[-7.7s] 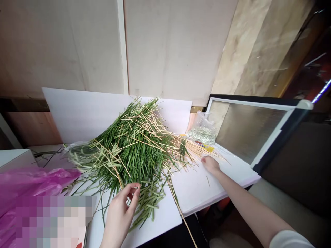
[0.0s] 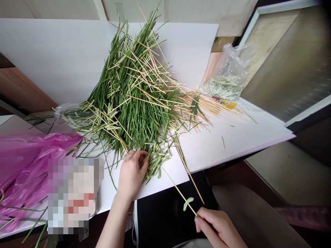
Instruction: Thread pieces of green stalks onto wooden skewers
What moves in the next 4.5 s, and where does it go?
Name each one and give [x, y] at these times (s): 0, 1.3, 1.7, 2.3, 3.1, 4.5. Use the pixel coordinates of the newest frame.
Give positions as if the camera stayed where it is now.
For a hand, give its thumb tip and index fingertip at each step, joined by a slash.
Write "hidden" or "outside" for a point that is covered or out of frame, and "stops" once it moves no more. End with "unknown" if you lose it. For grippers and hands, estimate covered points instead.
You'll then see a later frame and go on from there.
green stalk piece: hidden [168, 164] [166, 163] [167, 163] [167, 164] [190, 198]
left hand: [146, 157]/[147, 155] [165, 165]/[164, 166] [163, 162]/[161, 165] [164, 162]/[166, 164] [166, 166]/[165, 167] [156, 158]/[157, 156]

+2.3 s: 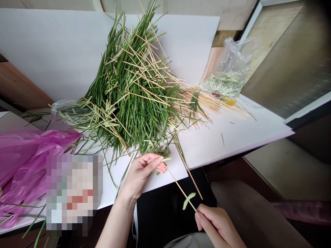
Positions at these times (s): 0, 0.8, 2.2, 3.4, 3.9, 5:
green stalk piece: [165, 160] [165, 161] [188, 194] [186, 196] stops
left hand: [163, 159]/[164, 161] [164, 163]/[164, 164] [155, 155]/[155, 153] [163, 157]/[165, 158] [164, 160]/[166, 157] [169, 161]/[167, 163]

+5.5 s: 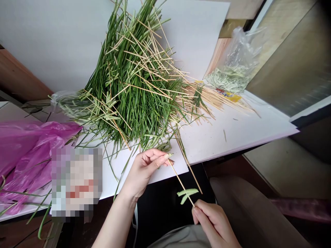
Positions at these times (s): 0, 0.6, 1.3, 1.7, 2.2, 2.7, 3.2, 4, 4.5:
wooden skewer: [183, 186] [182, 186] [190, 176] [188, 179] [188, 180] [184, 179] [182, 181] [178, 185] [179, 186]
green stalk piece: [186, 198] [185, 198] [193, 188] [194, 192] [194, 192] [189, 190] [188, 192] [186, 198] [186, 199]
green stalk piece: [187, 192] [186, 193] [195, 183] [194, 187] [193, 187] [188, 186] [186, 188] [185, 193] [185, 194]
green stalk piece: [168, 156] [168, 158] [190, 180] [189, 185] [189, 185] [184, 184] [183, 186] [180, 191] [181, 192]
green stalk piece: hidden hidden hidden hidden [162, 133] [153, 132] [157, 153] [160, 159] [160, 163]
left hand: [169, 156]/[169, 160] [173, 159]/[168, 163] [193, 171]/[188, 177] [166, 133]/[164, 131] [161, 135]/[162, 135] [155, 132]/[152, 135] [159, 151]/[158, 154] [164, 156]/[163, 161] [166, 159]/[163, 165]
right hand: [193, 206]/[203, 227] [193, 205]/[202, 227] [199, 198]/[205, 220] [202, 202]/[212, 224] [203, 200]/[211, 221] [198, 198]/[206, 219] [198, 201]/[204, 221] [195, 205]/[207, 225] [197, 206]/[207, 226]

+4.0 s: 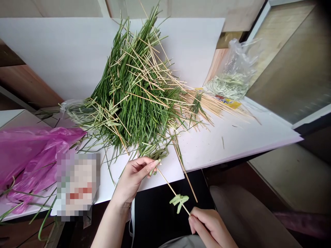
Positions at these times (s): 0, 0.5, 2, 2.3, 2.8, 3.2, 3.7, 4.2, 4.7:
wooden skewer: [174, 192] [174, 193] [178, 188] [187, 184] [187, 181] [182, 183] stops
green stalk piece: [180, 205] [181, 207] [183, 202] [191, 197] [191, 196] [187, 195] stops
green stalk piece: [179, 200] [180, 201] [184, 198] [191, 192] [191, 191] [186, 190] stops
green stalk piece: [175, 198] [176, 200] [180, 195] [188, 189] [188, 188] [183, 188] stops
green stalk piece: [155, 165] [155, 169] [180, 188] [187, 184] [187, 183] [182, 183] stops
left hand: [159, 162]/[158, 168] [160, 165]/[158, 172] [183, 191]/[177, 194] [165, 154]/[164, 153] [166, 152]/[167, 150] [165, 156]/[167, 151] [170, 160]/[171, 158] [170, 162]/[169, 156] [170, 164]/[169, 159]
right hand: [189, 214]/[200, 236] [191, 214]/[201, 236] [190, 210]/[199, 232] [197, 207]/[207, 230] [197, 205]/[206, 227] [194, 206]/[201, 226] [194, 206]/[202, 227] [195, 205]/[199, 227] [193, 204]/[202, 226]

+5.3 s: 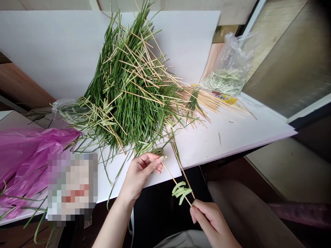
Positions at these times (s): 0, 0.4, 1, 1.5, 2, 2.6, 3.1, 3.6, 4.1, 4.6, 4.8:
green stalk piece: [163, 158] [164, 163] [176, 177] [181, 179] [179, 177] [180, 177] [164, 163] stops
left hand: [164, 160]/[162, 162] [166, 162]/[163, 167] [181, 176]/[172, 180] [182, 181]/[179, 183] [180, 182]/[179, 180] [180, 178]/[180, 176] [162, 166]/[161, 161] [159, 164]/[158, 160] [159, 164]/[158, 160] [161, 167]/[158, 162] [161, 168]/[159, 163]
right hand: [190, 205]/[199, 225] [190, 208]/[198, 228] [188, 207]/[197, 230] [191, 204]/[198, 226] [191, 203]/[196, 225] [193, 203]/[199, 226] [193, 206]/[202, 231] stops

